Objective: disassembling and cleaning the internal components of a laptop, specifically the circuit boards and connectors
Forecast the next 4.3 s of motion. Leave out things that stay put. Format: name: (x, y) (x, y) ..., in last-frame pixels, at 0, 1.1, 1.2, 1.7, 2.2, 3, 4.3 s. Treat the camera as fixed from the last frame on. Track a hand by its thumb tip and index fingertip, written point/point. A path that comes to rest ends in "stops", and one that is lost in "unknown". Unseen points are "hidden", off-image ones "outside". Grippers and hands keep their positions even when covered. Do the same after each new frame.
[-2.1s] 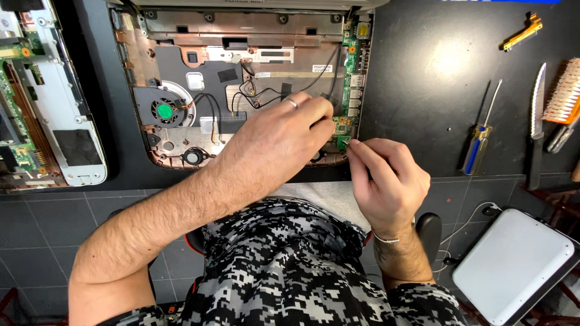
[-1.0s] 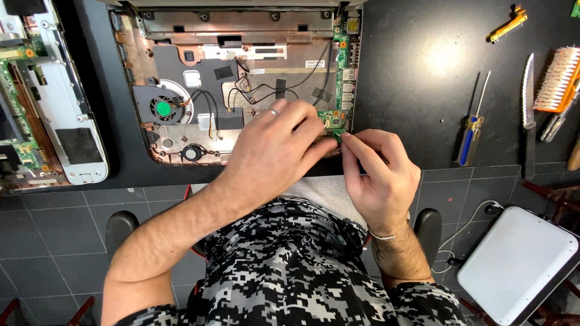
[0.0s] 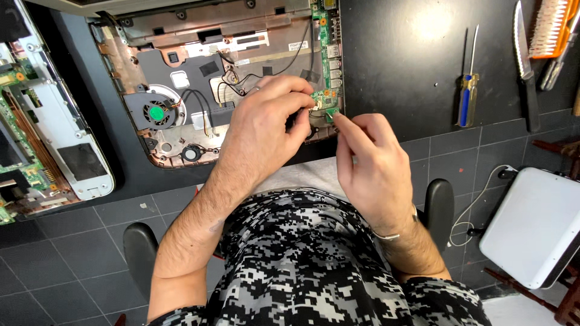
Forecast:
thin precision screwdriver with red cap: (339, 127) (332, 133) (332, 133) (331, 136) (326, 127) (322, 120) (321, 116)
left hand: (306, 107)/(310, 106) (287, 109)/(295, 112) (290, 113)/(293, 116) (297, 104)/(309, 98) (303, 98)/(310, 102) stops
right hand: (345, 134)/(336, 116) (336, 137)/(328, 126) (335, 136)/(328, 127) (334, 136)/(327, 128) (328, 131)/(322, 122) (325, 126)/(320, 121) (324, 129)/(320, 117)

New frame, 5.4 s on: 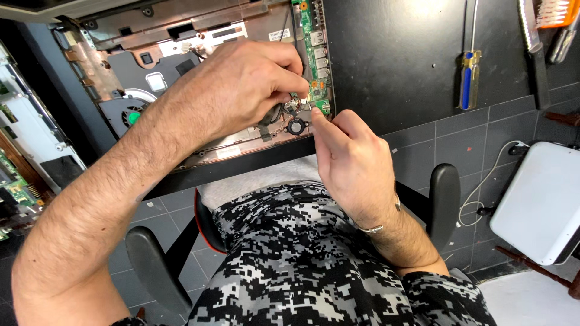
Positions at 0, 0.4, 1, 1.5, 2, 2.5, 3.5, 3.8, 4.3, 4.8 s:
thin precision screwdriver with red cap: (313, 110) (313, 109) (313, 110) (312, 110) (313, 109) (312, 110) (314, 115) (354, 128) (371, 106) (365, 106)
left hand: (291, 95)/(299, 99) (292, 95)/(301, 99) (291, 94)/(302, 99) (287, 90)/(294, 103) (289, 93)/(302, 96) (286, 91)/(293, 100) (284, 91)/(303, 100) (285, 102)/(308, 101) (302, 108)/(306, 102) (308, 101)/(304, 104)
right hand: (316, 125)/(313, 114) (316, 125)/(312, 114) (315, 121)/(320, 129) (318, 123)/(313, 114) (317, 120)/(317, 125) (316, 125)/(312, 114) (320, 129)/(314, 117) (354, 129)/(349, 117) (364, 105)/(366, 94) (350, 98)/(350, 81)

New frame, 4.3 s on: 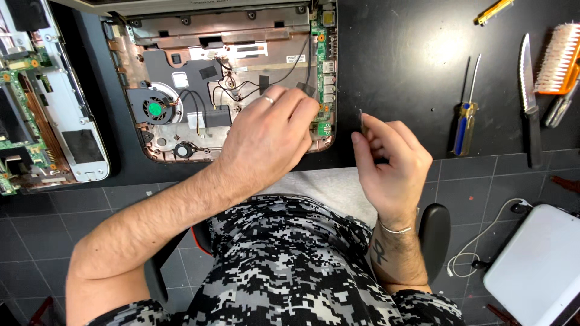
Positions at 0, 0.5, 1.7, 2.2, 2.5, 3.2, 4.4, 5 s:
green L-shaped USB port circuit board: (324, 77) (324, 77) (324, 78) (325, 77) (324, 78) (324, 79) (334, 84) (337, 85)
left hand: (301, 122)/(304, 118) (307, 117)/(302, 119) (298, 125)/(300, 117) (299, 123)/(296, 114) (298, 122)/(296, 111) (299, 130)/(298, 116) (304, 136)/(310, 113) (302, 137)/(315, 106)
right hand: (359, 130)/(361, 120) (347, 122)/(348, 106) (332, 126)/(337, 115) (333, 126)/(337, 115) (334, 126)/(338, 115) (334, 126)/(338, 115) (334, 127)/(339, 116) (329, 123)/(336, 114)

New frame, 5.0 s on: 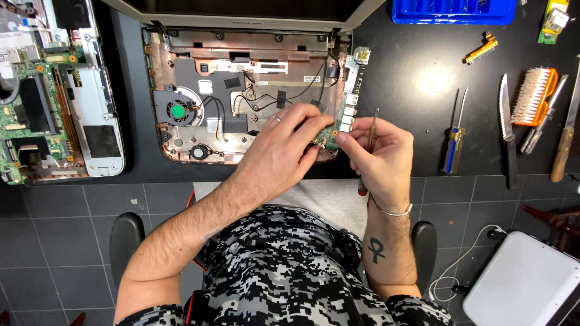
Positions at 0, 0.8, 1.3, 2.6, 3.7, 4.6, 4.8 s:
left hand: (315, 147)/(331, 119) (303, 151)/(306, 151) (303, 149)/(306, 146) (303, 146)/(297, 126) (293, 144)/(302, 127) (295, 130)/(298, 132) (297, 132)/(300, 133)
right hand: (340, 136)/(347, 129) (337, 136)/(349, 132) (337, 139)/(348, 134) (337, 142)/(348, 136) (342, 133)/(356, 125) stops

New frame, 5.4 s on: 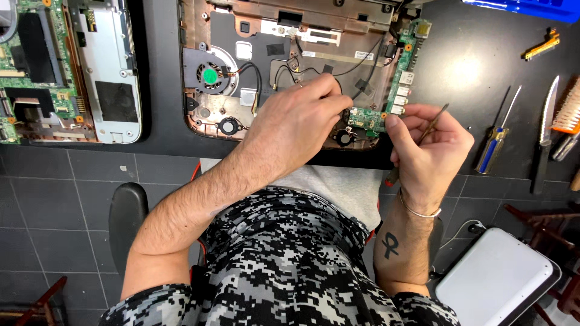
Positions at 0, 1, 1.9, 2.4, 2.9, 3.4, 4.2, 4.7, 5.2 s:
left hand: (339, 117)/(338, 116) (353, 110)/(349, 118) (354, 106)/(347, 116) (350, 108)/(338, 116) (349, 106)/(336, 115) (347, 107)/(336, 114) (353, 111)/(349, 112) (353, 106)/(338, 117) (352, 113)/(349, 113)
right hand: (387, 117)/(402, 109) (382, 117)/(395, 113) (380, 116)/(392, 113) (381, 119)/(393, 114) (383, 119)/(394, 115) (383, 116)/(395, 112) (384, 109)/(397, 117) stops

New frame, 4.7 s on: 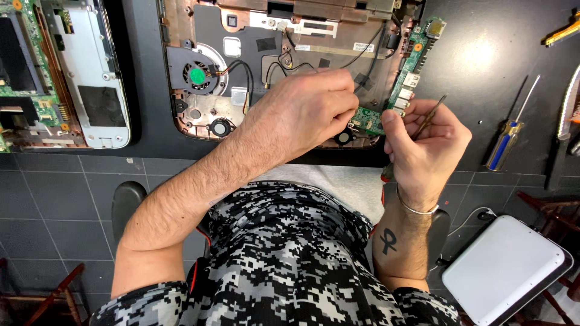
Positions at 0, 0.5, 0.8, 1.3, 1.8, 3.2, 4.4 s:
green L-shaped USB port circuit board: (404, 84) (405, 85) (406, 85) (408, 86) (407, 85) (407, 86) (416, 93)
left hand: (353, 104)/(336, 117) (352, 112)/(349, 112) (346, 113)/(346, 112) (348, 110)/(346, 110) (342, 98)/(335, 111) (343, 105)/(330, 115) (350, 140)/(349, 135)
right hand: (387, 107)/(397, 116) (387, 107)/(399, 115) (388, 107)/(403, 116) (389, 109)/(404, 117) (389, 110)/(404, 115) (389, 110)/(403, 117) (390, 120)/(408, 120)

